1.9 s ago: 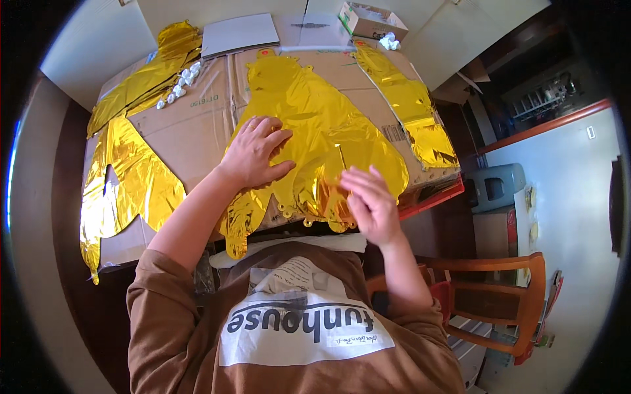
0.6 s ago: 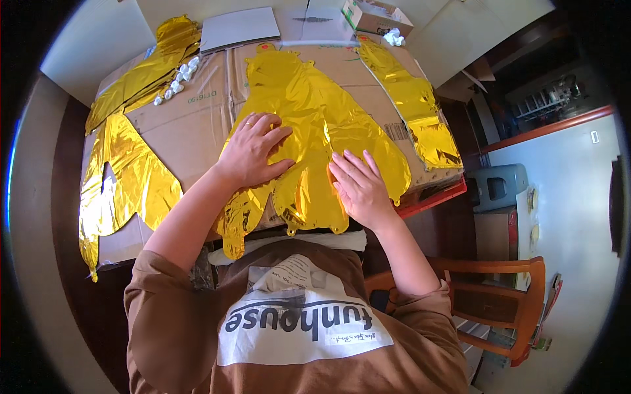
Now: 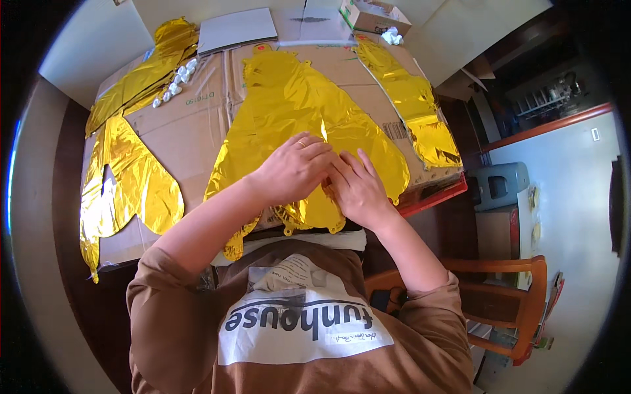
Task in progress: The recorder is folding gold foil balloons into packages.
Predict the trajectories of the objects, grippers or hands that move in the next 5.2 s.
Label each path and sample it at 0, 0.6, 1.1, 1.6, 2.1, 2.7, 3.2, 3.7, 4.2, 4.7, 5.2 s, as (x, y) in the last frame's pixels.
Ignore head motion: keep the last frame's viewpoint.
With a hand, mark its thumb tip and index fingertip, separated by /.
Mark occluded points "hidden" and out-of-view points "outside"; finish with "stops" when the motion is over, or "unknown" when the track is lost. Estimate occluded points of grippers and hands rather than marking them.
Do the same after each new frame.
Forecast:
gold foil letter A balloon: (304, 140) (306, 141) (305, 140) (303, 138) (302, 138) (302, 137) (301, 138) (300, 138) (300, 138) (299, 134) (291, 139)
right hand: (333, 187)/(330, 164) (344, 216)/(339, 192) (350, 214)/(344, 201) (352, 215)/(344, 204) (358, 202)/(351, 186) (344, 102)/(353, 102) (339, 99)/(346, 85) (332, 120)/(326, 108) (323, 126)/(318, 109) (322, 126)/(319, 112) (329, 125)/(325, 109)

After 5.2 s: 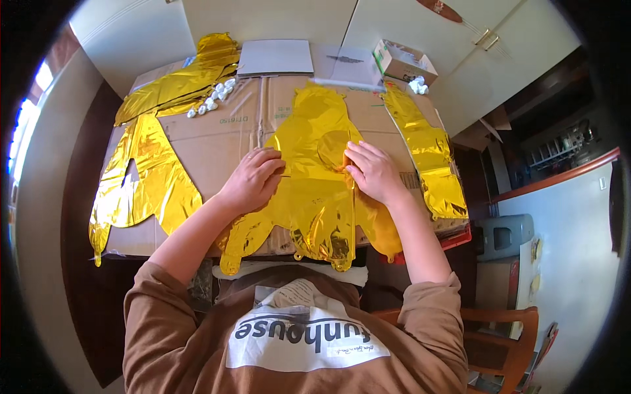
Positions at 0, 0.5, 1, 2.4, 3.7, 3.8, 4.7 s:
left hand: (278, 176)/(283, 162) (271, 181)/(277, 165) (328, 182)/(331, 146) (316, 200)/(323, 158) (303, 185)/(325, 156) (306, 181)/(325, 155) (341, 153)/(348, 137)
right hand: (350, 167)/(349, 152) (346, 165)/(344, 149) (347, 164)/(344, 149) (331, 254)/(336, 247) (344, 191)/(346, 165) (343, 192)/(346, 166) (347, 221)/(349, 195)

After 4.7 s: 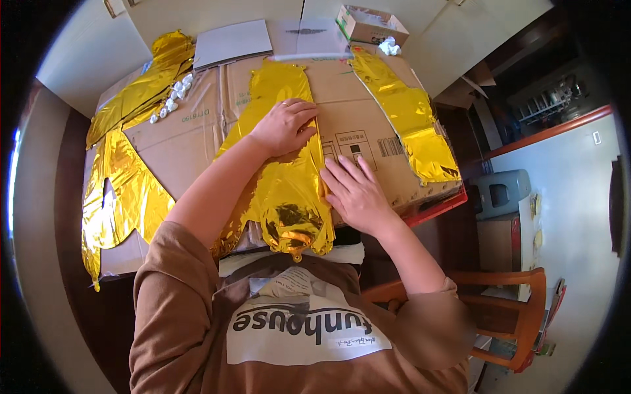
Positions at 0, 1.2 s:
gold foil letter A balloon: (288, 160) (270, 169)
left hand: (312, 128)/(316, 110) (228, 200)/(234, 206)
right hand: (328, 199)/(326, 171) (314, 185)/(315, 152)

